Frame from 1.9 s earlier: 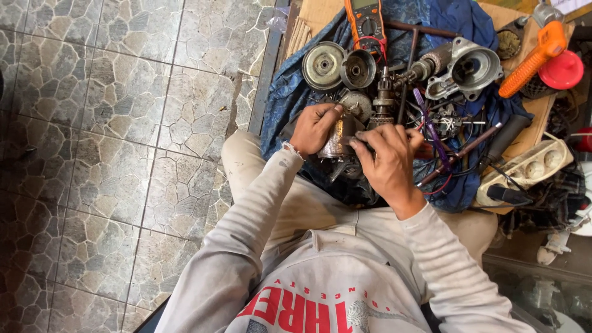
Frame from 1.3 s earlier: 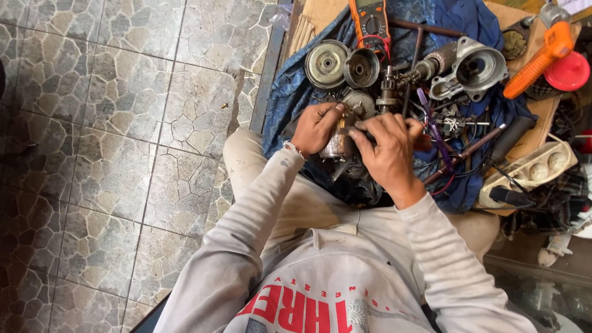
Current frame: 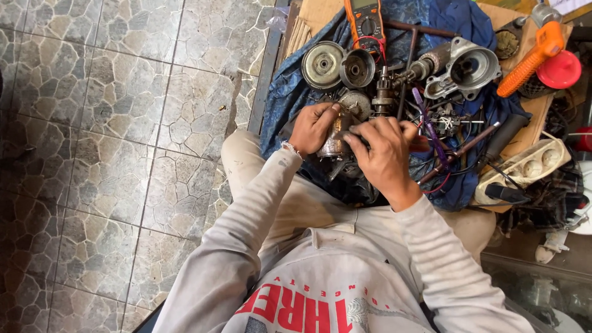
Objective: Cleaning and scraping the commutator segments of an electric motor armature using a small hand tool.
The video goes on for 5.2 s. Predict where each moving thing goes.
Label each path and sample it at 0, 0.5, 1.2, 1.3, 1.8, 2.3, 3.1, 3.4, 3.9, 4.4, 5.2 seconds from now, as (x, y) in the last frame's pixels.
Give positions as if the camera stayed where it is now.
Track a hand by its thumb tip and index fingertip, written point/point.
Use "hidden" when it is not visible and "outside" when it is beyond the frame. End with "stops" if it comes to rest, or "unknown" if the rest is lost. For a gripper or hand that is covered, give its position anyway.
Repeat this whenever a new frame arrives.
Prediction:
red utility knife: (417, 144) (418, 143) (419, 146) (421, 143) (422, 142) (421, 147) (419, 157) (417, 143) (417, 155) (418, 147) (416, 141)
right hand: (344, 134)/(351, 132) (345, 131)/(353, 128) (349, 134)/(354, 133) (347, 134)/(355, 131) (347, 138)/(355, 135) (350, 139)/(357, 135) (350, 149)/(357, 145) (346, 130)/(355, 127) (348, 144)/(355, 140) (346, 138)/(353, 134) (345, 128)/(354, 124)

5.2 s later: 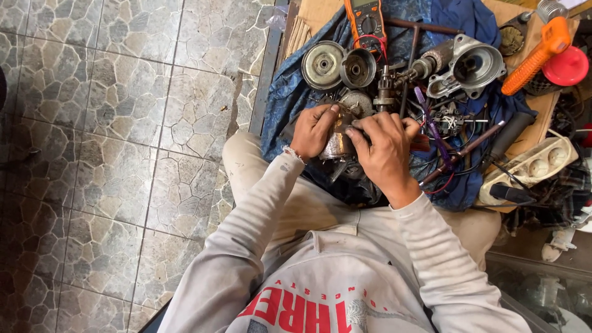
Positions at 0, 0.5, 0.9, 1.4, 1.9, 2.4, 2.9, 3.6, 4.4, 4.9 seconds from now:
red utility knife: (417, 142) (414, 148) (421, 154) (418, 145) (414, 150) (421, 159) (429, 143) (393, 176) stops
purple toothbrush: (432, 128) (432, 128) (432, 128) (432, 128) (432, 128) (432, 128) (432, 128) (426, 120) (371, 155) (375, 123)
left hand: (335, 106)/(327, 131) (334, 106)/(327, 130) (336, 106)/(328, 130) (335, 106)/(327, 129) (336, 106)/(327, 130) (336, 107)/(329, 130) (334, 107)/(328, 130) (335, 106)/(331, 128) (335, 108)/(329, 130) (319, 102)/(333, 128)
right hand: (345, 130)/(354, 126) (347, 137)/(354, 135) (347, 148)/(356, 143) (344, 139)/(351, 134) (347, 143)/(353, 137) (354, 149)/(360, 143) (413, 135)/(420, 131) (434, 129)/(443, 121) (386, 161)/(383, 156) (392, 136)/(388, 131)

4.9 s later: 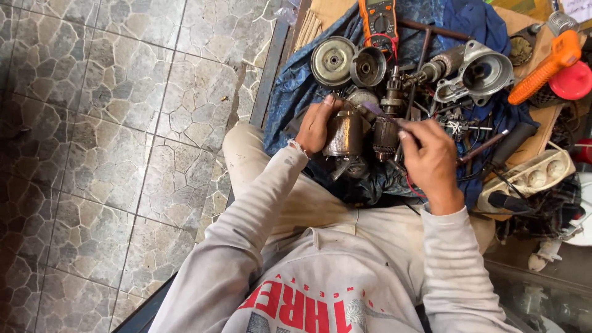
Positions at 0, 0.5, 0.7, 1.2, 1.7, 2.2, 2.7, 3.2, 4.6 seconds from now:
red utility knife: (411, 176) (411, 176) (411, 176) (411, 176) (422, 127) (426, 137) (427, 137) (428, 74) (384, 16)
purple toothbrush: (392, 120) (379, 125) (402, 113) (450, 114) (433, 150) stops
left hand: (332, 96)/(343, 123) (328, 97)/(346, 118) (332, 95)/(353, 120) (333, 97)/(350, 113) (328, 93)/(347, 120) (330, 99)/(351, 117) (325, 99)/(349, 114) (325, 97)/(347, 115) (329, 95)/(332, 119)
right hand: (402, 135)/(399, 130) (390, 135)/(383, 128) (409, 125)/(404, 115) (455, 130)/(458, 119) (413, 143)/(433, 124) (419, 145)/(433, 124) (400, 139)/(409, 116) (368, 105)/(368, 98) (347, 104)/(356, 97)

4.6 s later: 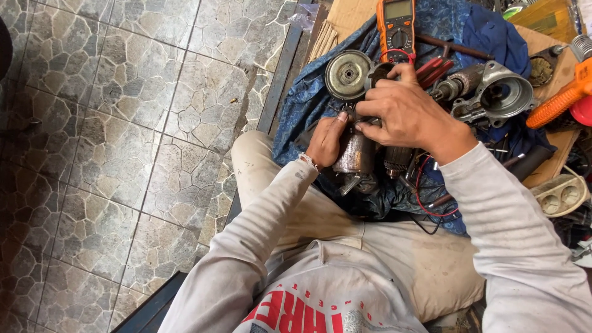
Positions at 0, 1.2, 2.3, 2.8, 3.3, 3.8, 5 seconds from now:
red utility knife: (427, 74) (461, 123) (444, 174) (443, 169) (445, 160) (445, 167) (445, 180)
left hand: (344, 115)/(346, 137) (344, 116)/(357, 136) (363, 122)/(357, 144) (359, 116)/(360, 137) (362, 116)/(358, 139) stops
right hand: (362, 124)/(372, 119) (389, 129)/(390, 123) (368, 143)/(374, 139) (368, 143)/(373, 142) (367, 143)/(371, 141) (367, 149)/(370, 149) (369, 151)/(372, 152)

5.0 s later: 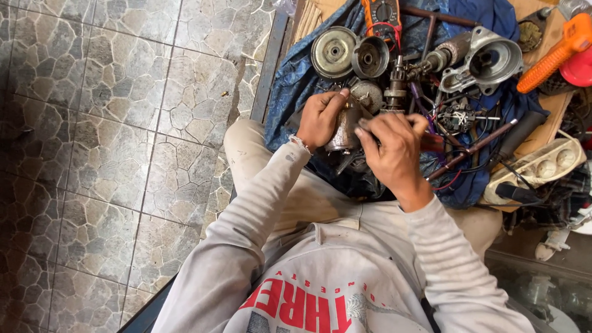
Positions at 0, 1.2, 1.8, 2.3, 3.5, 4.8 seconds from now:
red utility knife: (428, 142) (426, 142) (428, 160) (426, 142) (429, 142) (429, 153)

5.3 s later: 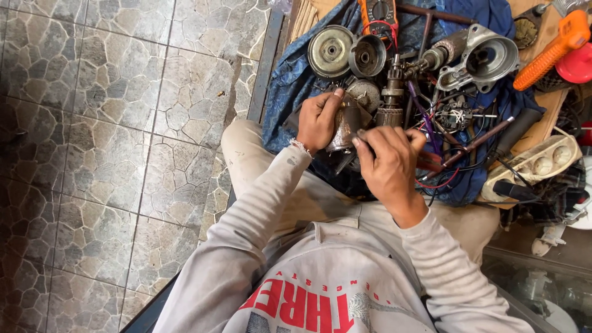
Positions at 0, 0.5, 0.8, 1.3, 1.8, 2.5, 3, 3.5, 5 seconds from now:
red utility knife: (426, 160) (425, 154) (427, 156) (432, 163) (433, 157) (436, 163) (431, 157) (433, 156) (430, 141)
right hand: (354, 138)/(359, 137) (354, 131)/(357, 130) (355, 134)/(358, 132) (359, 140)/(364, 139) (362, 136)/(367, 136) (365, 142)/(370, 141) (360, 136)/(366, 138) (359, 141)/(364, 140) (352, 134)/(357, 133)

